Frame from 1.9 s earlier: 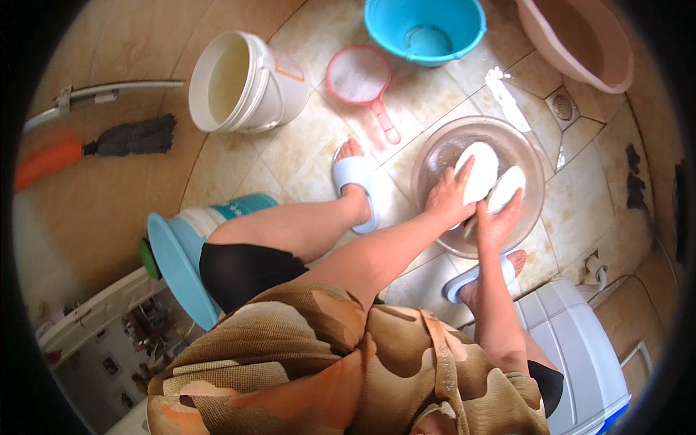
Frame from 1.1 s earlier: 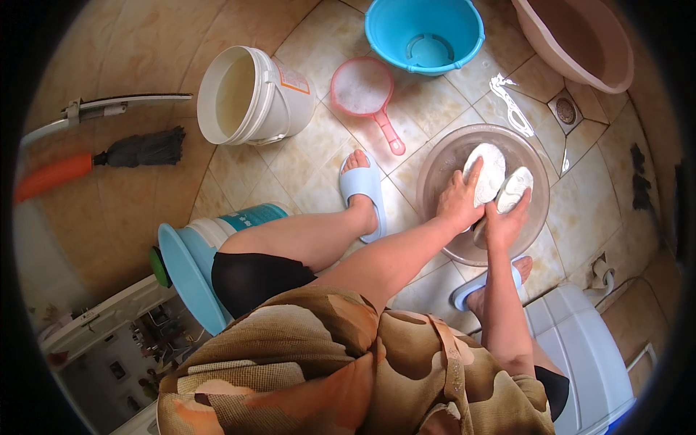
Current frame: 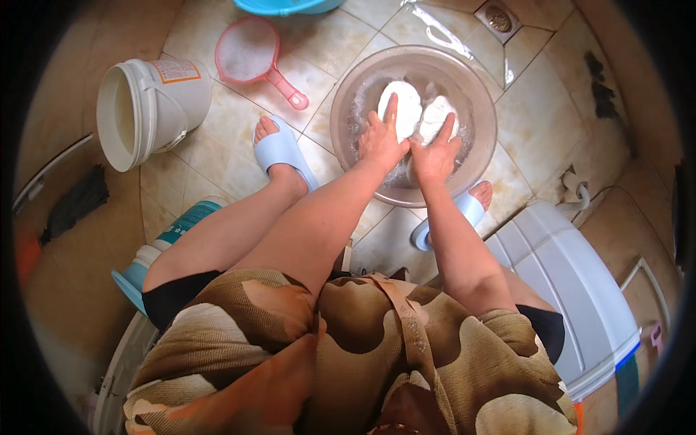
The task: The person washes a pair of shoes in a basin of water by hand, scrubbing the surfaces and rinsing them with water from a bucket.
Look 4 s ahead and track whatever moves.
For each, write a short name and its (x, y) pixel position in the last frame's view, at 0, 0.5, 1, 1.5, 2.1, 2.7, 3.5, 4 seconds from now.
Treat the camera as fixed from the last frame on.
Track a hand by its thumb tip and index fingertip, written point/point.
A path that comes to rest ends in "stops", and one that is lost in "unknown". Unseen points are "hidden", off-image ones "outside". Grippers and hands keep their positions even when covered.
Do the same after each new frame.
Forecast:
white and black sneaker: (398, 120) (408, 117) (402, 117) (409, 108) (408, 112) (455, 180) (496, 254) (477, 319)
white and black sneaker: (435, 125) (444, 122) (433, 120) (447, 119) (446, 120) (497, 121) (549, 211) (573, 111)
clear plastic basin: (413, 126) (413, 126) (413, 126) (413, 126) (413, 126) (413, 126) (413, 126) (426, 95)
left hand: (409, 143)/(393, 97) (414, 136)/(390, 83) (408, 136)/(381, 91) (413, 136)/(392, 81) (421, 131)/(380, 82) (464, 183)/(480, 136) (512, 328)/(505, 145) outside/(545, 134)
right hand: (415, 140)/(457, 118) (420, 131)/(462, 109) (413, 133)/(453, 110) (423, 131)/(468, 109) (429, 130)/(469, 109) (475, 137)/(499, 110) (537, 160)/(515, 118) (467, 150)/(465, 157)

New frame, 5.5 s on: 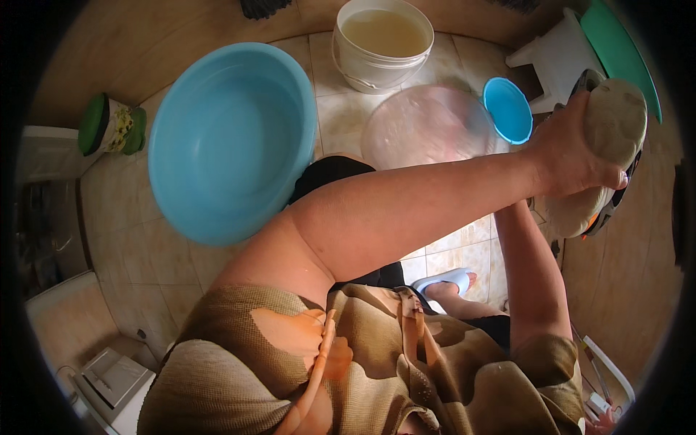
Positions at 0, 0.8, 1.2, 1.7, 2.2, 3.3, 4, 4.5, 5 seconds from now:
white and black sneaker: (596, 159) (585, 145) (589, 136) (590, 148) (600, 108) (600, 159) (594, 223) (576, 245) (567, 243)
white and black sneaker: (585, 83) (573, 77) (574, 70) (578, 85) (574, 46) (596, 101) (604, 177) (594, 206) (583, 204)
clear plastic basin: (428, 139) (432, 172) (473, 171) (489, 186) (476, 126) (483, 190) (540, 266) (561, 278) (541, 284)
left hand: (619, 185)/(586, 105) (608, 164)/(578, 100) (611, 155)/(581, 92) (609, 169)/(585, 110) (618, 122)/(585, 70) (616, 178)/(599, 125) (604, 244)/(599, 194) (585, 263)/(582, 218) (574, 262)/(569, 216)
right hand: (465, 152)/(465, 157) (470, 207)/(467, 211) (507, 216)/(505, 217) (515, 233)/(513, 236) (513, 145)/(514, 152) (507, 231)/(505, 231) (540, 297)/(534, 298) (560, 314)/(555, 315) (545, 318)/(539, 320)

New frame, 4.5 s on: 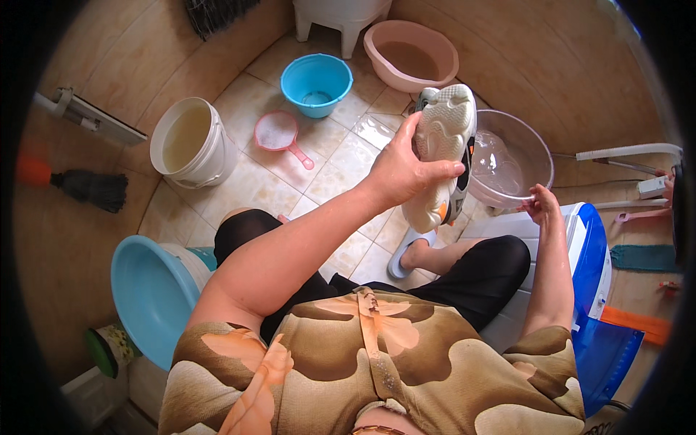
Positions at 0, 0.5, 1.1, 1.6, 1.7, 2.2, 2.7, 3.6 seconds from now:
white and black sneaker: (442, 156) (430, 164) (373, 117) (345, 114) (352, 115) (406, 154) (426, 169) (425, 178)
white and black sneaker: (425, 100) (414, 109) (342, 68) (312, 68) (319, 64) (383, 98) (408, 112) (404, 125)
clear plastic basin: (500, 159) (491, 178) (429, 41) (428, 57) (440, 72) (456, 159) (433, 167) (415, 179)
left hand: (461, 170)/(434, 118) (447, 180)/(418, 130) (386, 133)/(350, 87) (357, 123)/(327, 87) (366, 125)/(336, 84) (423, 173)/(389, 119) (438, 187)/(407, 133) (439, 198)/(406, 140)
right hand: (534, 185)/(530, 189) (524, 198)/(522, 203) (480, 44)/(482, 47) (475, 72)/(474, 77) (486, 95)/(485, 100) (474, 184)/(472, 187) (474, 182)/(472, 187) (466, 181)/(466, 187)

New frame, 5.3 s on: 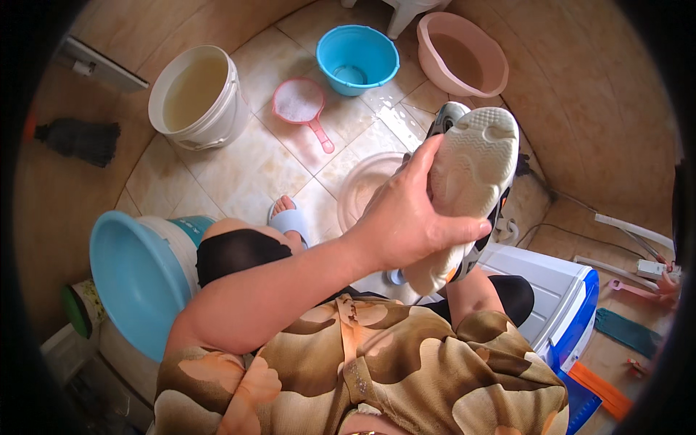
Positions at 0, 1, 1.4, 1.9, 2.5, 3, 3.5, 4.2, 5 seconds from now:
white and black sneaker: (465, 196) (427, 128) (444, 173) (452, 183) (451, 179) (452, 183) (459, 180) (460, 178) (500, 166)
white and black sneaker: (445, 122) (450, 147) (426, 173) (434, 184) (466, 194) (470, 200) (478, 202) (473, 195) (524, 177)
clear plastic basin: (383, 200) (383, 200) (383, 200) (383, 200) (397, 211) (437, 193) (481, 198) (487, 190) (520, 174)
small blue plastic basin: (357, 60) (479, 106) (517, 180) (535, 173) stops
left hand: (482, 229)/(440, 144) (446, 147)/(412, 118) (463, 186)/(422, 143) (469, 201)/(434, 154) (466, 192)/(427, 141) (466, 198)/(428, 144) (473, 194)/(437, 141) (470, 191)/(446, 153) (506, 172)/(499, 153)
right hand: (444, 199)/(447, 190) (486, 127)/(484, 125) (517, 194)/(519, 196) (493, 182)/(501, 175) (434, 203)/(439, 199) (465, 218)/(465, 221) (508, 221)/(506, 223) (497, 221)/(493, 223) (529, 145)/(501, 140)

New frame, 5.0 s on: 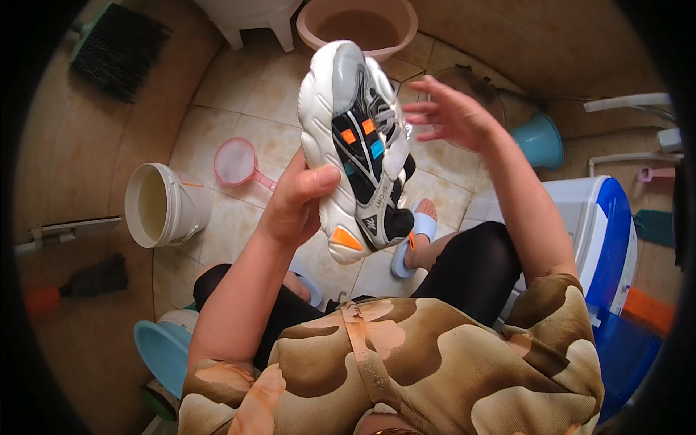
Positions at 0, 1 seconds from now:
white and black sneaker: (348, 152) (323, 159)
white and black sneaker: (395, 141) (372, 142)
left hand: (328, 170)/(363, 128) (270, 138)/(320, 111)
right hand: (431, 79)/(410, 91) (371, 96)/(350, 89)

